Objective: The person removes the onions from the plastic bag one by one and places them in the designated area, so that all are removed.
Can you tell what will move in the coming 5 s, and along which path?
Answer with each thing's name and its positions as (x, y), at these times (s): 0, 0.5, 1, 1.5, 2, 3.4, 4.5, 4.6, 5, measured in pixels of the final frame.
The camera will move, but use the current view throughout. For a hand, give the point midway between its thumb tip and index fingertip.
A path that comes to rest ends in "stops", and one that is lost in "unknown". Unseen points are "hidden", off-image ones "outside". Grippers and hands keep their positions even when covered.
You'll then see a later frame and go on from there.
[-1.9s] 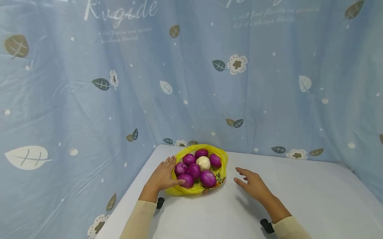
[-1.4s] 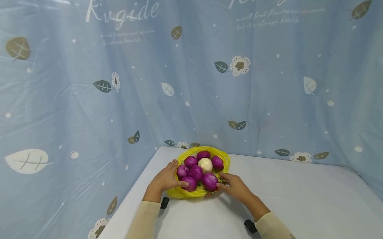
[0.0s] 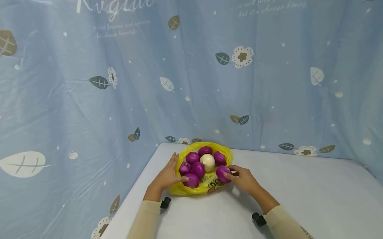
purple onion: (223, 174) (231, 169) (244, 169) (252, 167) stops
right hand: (224, 172) (232, 167) (247, 165) (254, 164) (256, 164) (242, 161) (207, 172) (204, 173) (197, 175)

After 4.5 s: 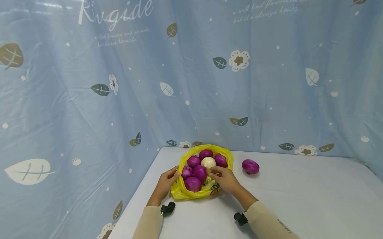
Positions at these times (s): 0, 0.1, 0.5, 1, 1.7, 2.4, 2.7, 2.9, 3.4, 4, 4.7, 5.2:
purple onion: (193, 184) (193, 184) (193, 184) (193, 184) (193, 185) (197, 185) (201, 184) (204, 183) (212, 178) (225, 175) (239, 171) (253, 170)
right hand: (209, 174) (205, 175) (199, 178) (194, 182) (195, 185) (198, 182) (202, 182) (205, 180) (213, 176) (227, 172) (243, 169) (256, 167)

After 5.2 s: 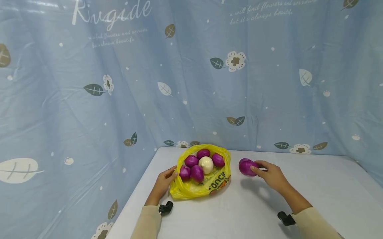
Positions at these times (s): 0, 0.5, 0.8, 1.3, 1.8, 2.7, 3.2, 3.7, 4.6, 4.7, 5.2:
purple onion: (250, 169) (259, 168) (263, 167) (269, 168) stops
right hand: (253, 166) (263, 167) (268, 166) (274, 168) (275, 168) (273, 170) (273, 171) (277, 172) (256, 167) (253, 167) (236, 166)

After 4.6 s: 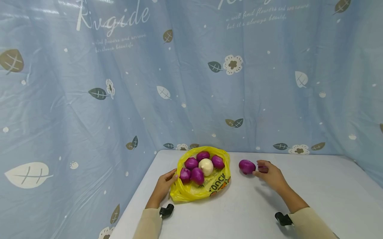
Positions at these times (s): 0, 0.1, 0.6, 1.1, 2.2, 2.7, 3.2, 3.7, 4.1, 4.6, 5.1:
purple onion: (197, 176) (197, 176) (197, 176) (197, 176) (198, 176) (196, 178) (198, 181) (200, 181) (200, 181) (203, 182) (205, 182)
right hand: (255, 168) (252, 168) (236, 167) (220, 172) (197, 176) (193, 180) (194, 179) (196, 177) (197, 177) (200, 178) (203, 181)

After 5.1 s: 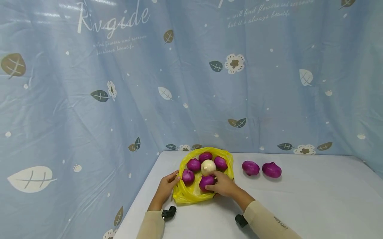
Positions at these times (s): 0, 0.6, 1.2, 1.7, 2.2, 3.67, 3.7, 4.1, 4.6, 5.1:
purple onion: (208, 184) (210, 182) (216, 180) (223, 178) (232, 176) (271, 174) (272, 174) (283, 174) (291, 173) (295, 172)
right hand: (206, 182) (209, 181) (215, 180) (223, 178) (233, 176) (276, 174) (276, 174) (287, 174) (296, 174) (301, 172)

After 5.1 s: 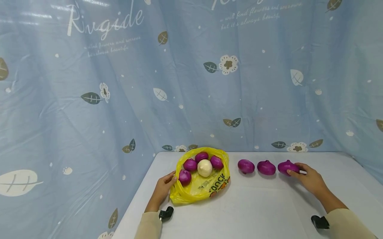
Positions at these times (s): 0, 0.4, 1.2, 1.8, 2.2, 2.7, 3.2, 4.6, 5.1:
right hand: (294, 169) (294, 169) (293, 172) (292, 173) (295, 174) (294, 163) (268, 157) (200, 174) (190, 176)

